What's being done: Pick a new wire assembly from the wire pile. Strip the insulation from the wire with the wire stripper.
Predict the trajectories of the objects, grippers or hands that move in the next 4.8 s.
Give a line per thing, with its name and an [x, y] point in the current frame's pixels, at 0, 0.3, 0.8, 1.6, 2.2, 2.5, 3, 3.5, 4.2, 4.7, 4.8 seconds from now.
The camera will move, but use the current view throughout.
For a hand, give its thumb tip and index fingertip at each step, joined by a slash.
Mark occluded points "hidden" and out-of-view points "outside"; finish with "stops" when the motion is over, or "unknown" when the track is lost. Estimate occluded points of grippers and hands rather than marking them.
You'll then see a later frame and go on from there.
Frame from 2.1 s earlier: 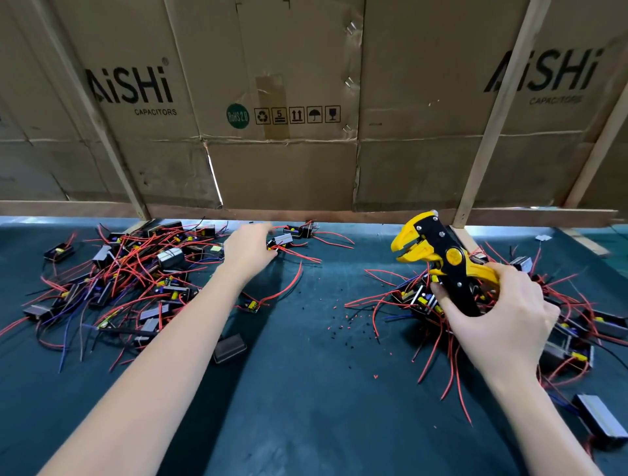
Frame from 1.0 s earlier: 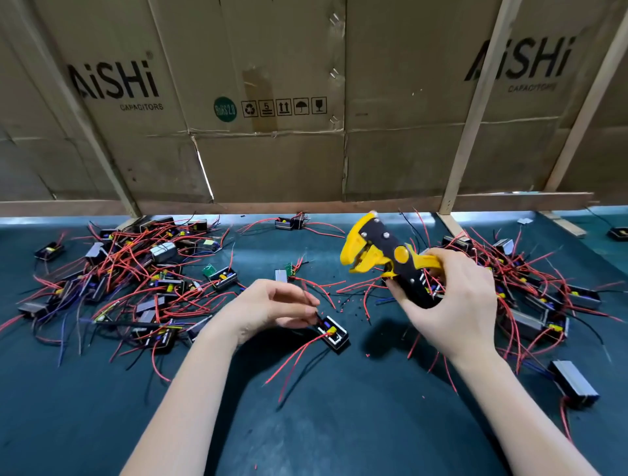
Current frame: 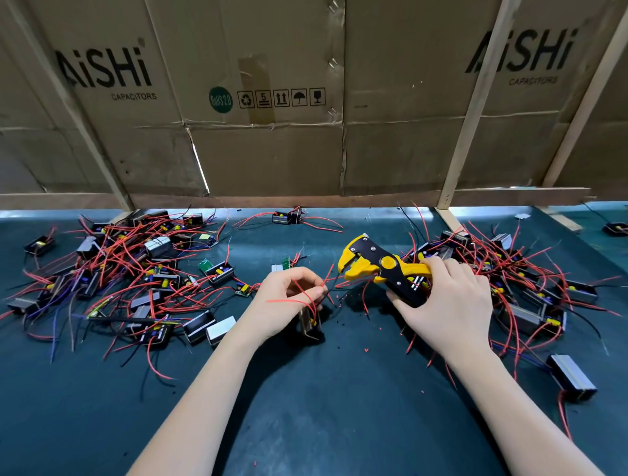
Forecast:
yellow and black wire stripper: [386, 264] [385, 263] [375, 266] [373, 268] [396, 257] [390, 260] [390, 261] [386, 264] [376, 268] stops
black cased module with red wires: [309, 324] [304, 333] [304, 333] [302, 334] [285, 341] [286, 336] [294, 346] [295, 342] [326, 330] [328, 337] [326, 337]
left hand: [320, 291]/[323, 291] [326, 289]/[327, 294] [319, 286]/[324, 295] [318, 286]/[322, 297] [318, 285]/[320, 296] [312, 285]/[317, 292] [304, 262]/[323, 291] [294, 300]/[299, 301] [314, 289]/[314, 288] [331, 292]/[334, 299] [327, 291]/[333, 298]
right hand: [395, 292]/[430, 272] [392, 291]/[427, 271] [386, 287]/[418, 271] [385, 298]/[416, 290] [398, 285]/[431, 282] [391, 286]/[425, 283] [390, 289]/[424, 287] [387, 290]/[420, 283] [383, 297]/[417, 281] stops

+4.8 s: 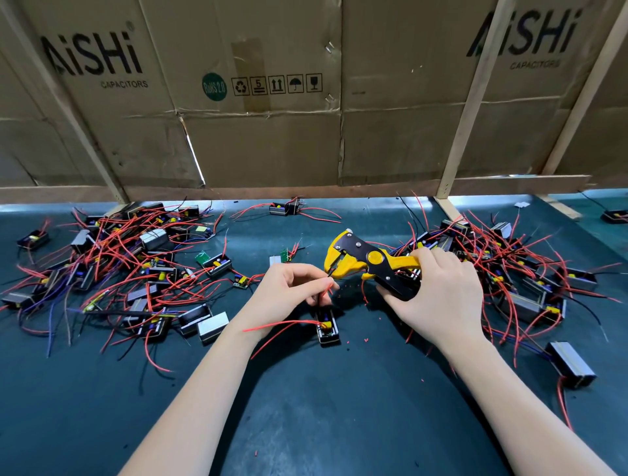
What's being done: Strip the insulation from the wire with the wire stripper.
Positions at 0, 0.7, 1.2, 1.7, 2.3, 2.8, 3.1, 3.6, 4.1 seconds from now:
yellow and black wire stripper: [373, 259] [371, 262] [369, 262] [368, 264] [369, 264] [403, 241] [396, 244] [434, 228] [432, 227]
black cased module with red wires: [327, 327] [325, 331] [323, 333] [326, 337] [323, 338] [327, 341] [319, 340] [335, 353] [316, 336]
left hand: [327, 281]/[333, 288] [325, 283]/[330, 296] [325, 287]/[328, 299] [324, 289]/[330, 301] [323, 288]/[329, 300] [324, 282]/[323, 301] [315, 273]/[320, 289] [328, 280]/[340, 288] [320, 258]/[341, 274]
right hand: [383, 284]/[415, 267] [387, 285]/[417, 272] [382, 286]/[413, 275] [379, 287]/[410, 279] [379, 297]/[415, 299] [400, 269]/[435, 258] [400, 272]/[436, 255] [426, 257]/[465, 246] [424, 255]/[463, 242]

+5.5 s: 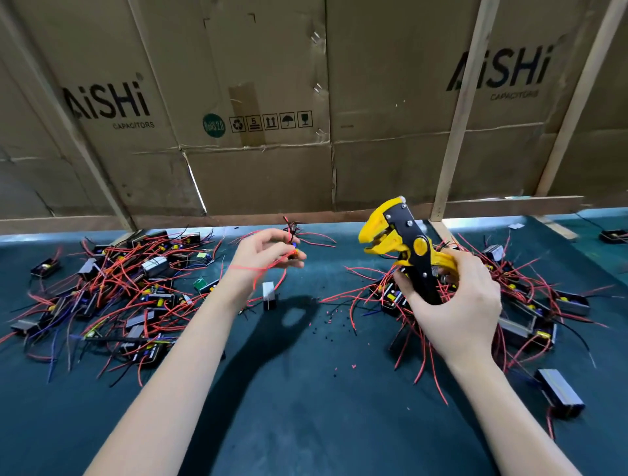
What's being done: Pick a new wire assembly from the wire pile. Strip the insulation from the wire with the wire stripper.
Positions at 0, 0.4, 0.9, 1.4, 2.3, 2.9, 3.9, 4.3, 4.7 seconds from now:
yellow and black wire stripper: [414, 244] [392, 261] [369, 280] [366, 282] [365, 285] [356, 289] [353, 293] [354, 296] [359, 290]
small green circuit board with wires: [291, 251] [309, 338] [307, 339] [310, 338] [309, 336] [298, 337] [294, 340] stops
left hand: [294, 257]/[295, 250] [317, 329]/[313, 327] [311, 316]/[306, 314] [314, 321]/[308, 317] [309, 324]/[311, 316] [312, 313]/[311, 317] [310, 316]/[310, 322] stops
right hand: [400, 270]/[435, 257] [387, 286]/[422, 268] [375, 301]/[408, 282] [374, 303]/[407, 285] [374, 309]/[407, 290] [365, 308]/[398, 293] [368, 314]/[398, 301] [367, 322]/[397, 310] [367, 316]/[400, 317]

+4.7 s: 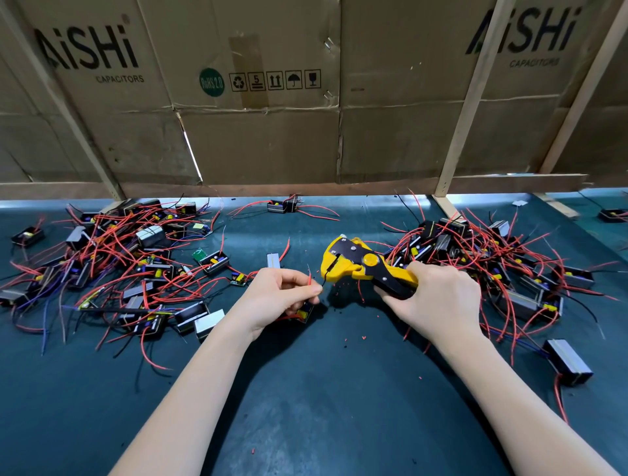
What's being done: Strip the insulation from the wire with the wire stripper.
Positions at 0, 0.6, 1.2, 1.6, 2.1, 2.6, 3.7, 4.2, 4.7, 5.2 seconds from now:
yellow and black wire stripper: [368, 262] [367, 260] [362, 265] [371, 261] [362, 267] [362, 270] [362, 272] [362, 271] [397, 242] [434, 223]
small green circuit board with wires: [302, 312] [309, 317] [311, 317] [308, 321] [308, 320] [308, 320] [308, 319] [307, 321] [297, 325] [285, 325]
left hand: [318, 291]/[317, 293] [319, 290]/[329, 293] [316, 290]/[321, 301] [314, 293]/[319, 298] [323, 296]/[317, 303] [321, 296]/[319, 305] [317, 301]/[315, 302] [318, 300]/[313, 303] [312, 295]/[313, 302] [305, 260]/[314, 286]
right hand: [376, 288]/[409, 289] [378, 284]/[413, 269] [374, 290]/[406, 270] [382, 287]/[414, 271] [375, 294]/[406, 274] [374, 296]/[403, 276] [373, 298]/[403, 284] [373, 300]/[409, 299] [394, 270]/[431, 256] [423, 250]/[461, 244]

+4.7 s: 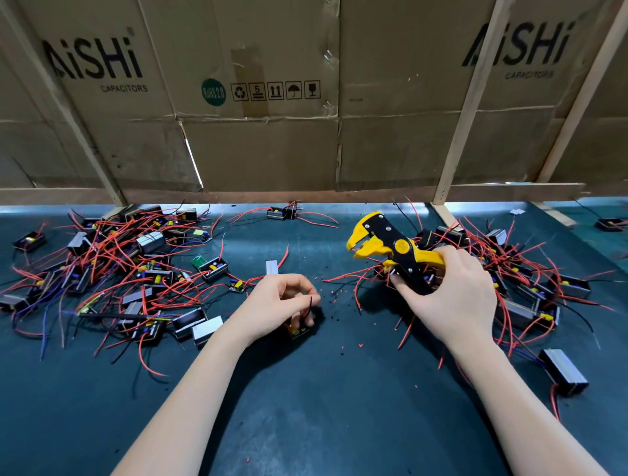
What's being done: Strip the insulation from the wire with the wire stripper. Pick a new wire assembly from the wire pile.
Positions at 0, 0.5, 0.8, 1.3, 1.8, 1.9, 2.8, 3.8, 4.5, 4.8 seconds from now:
yellow and black wire stripper: [397, 247] [434, 228] [494, 211] [466, 214] [408, 237] [409, 236] [405, 245] [388, 254] [371, 260] [379, 258]
small green circuit board with wires: [297, 330] [285, 330] [388, 242] hidden hidden hidden hidden hidden [475, 253] [475, 253]
silver cased module with red and black wires: [150, 242] [150, 242] [150, 242] [150, 242] [160, 227] [184, 206] [304, 308] [302, 307] [306, 303] [299, 306]
left hand: [312, 300]/[313, 306] [305, 265]/[314, 290] [377, 200]/[382, 193] [253, 212]/[254, 198] [158, 232]/[157, 217] [182, 217]/[183, 201] [322, 291]/[303, 293] [319, 285]/[336, 282] [321, 277]/[327, 296] [339, 316]/[342, 312]
right hand: [394, 275]/[431, 261] [423, 256]/[461, 249] [467, 235]/[505, 240] [449, 232]/[494, 224] [413, 259]/[451, 237] [413, 258]/[450, 239] [409, 268]/[444, 249] [395, 282]/[429, 263] [380, 290]/[412, 268] [387, 289]/[420, 266]

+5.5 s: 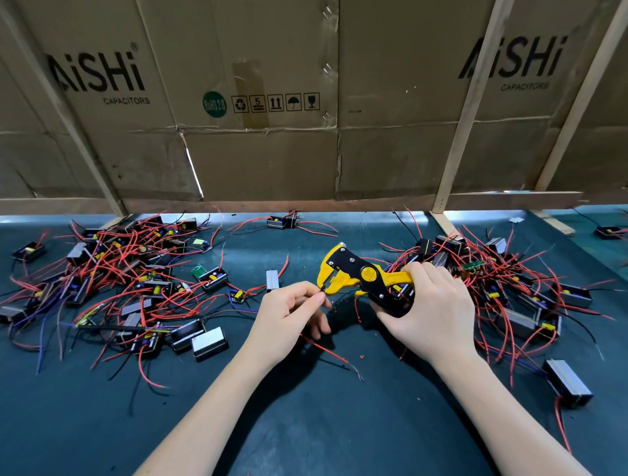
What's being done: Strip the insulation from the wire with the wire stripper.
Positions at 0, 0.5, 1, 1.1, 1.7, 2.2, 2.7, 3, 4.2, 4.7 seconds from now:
yellow and black wire stripper: [366, 275] [364, 278] [365, 280] [365, 280] [366, 280] [366, 279] [365, 280] [365, 281] [396, 265] [441, 248]
silver cased module with red and black wires: [308, 325] [307, 327] [307, 331] [307, 332] [304, 334] [303, 336] [302, 338] [300, 337] [295, 318] [306, 322]
left hand: [319, 295]/[326, 310] [320, 295]/[326, 312] [320, 299]/[324, 316] [320, 301]/[324, 318] [320, 301]/[325, 319] [321, 304]/[323, 321] [321, 304]/[323, 323] [321, 304]/[323, 323] [329, 330]/[325, 301] [327, 327]/[324, 328]
right hand: [376, 304]/[406, 284] [374, 305]/[405, 289] [373, 308]/[404, 295] [373, 311]/[404, 298] [376, 308]/[407, 294] [376, 307]/[406, 286] [375, 308]/[403, 292] [373, 309]/[402, 299] [400, 299]/[433, 276] [400, 268]/[402, 277]

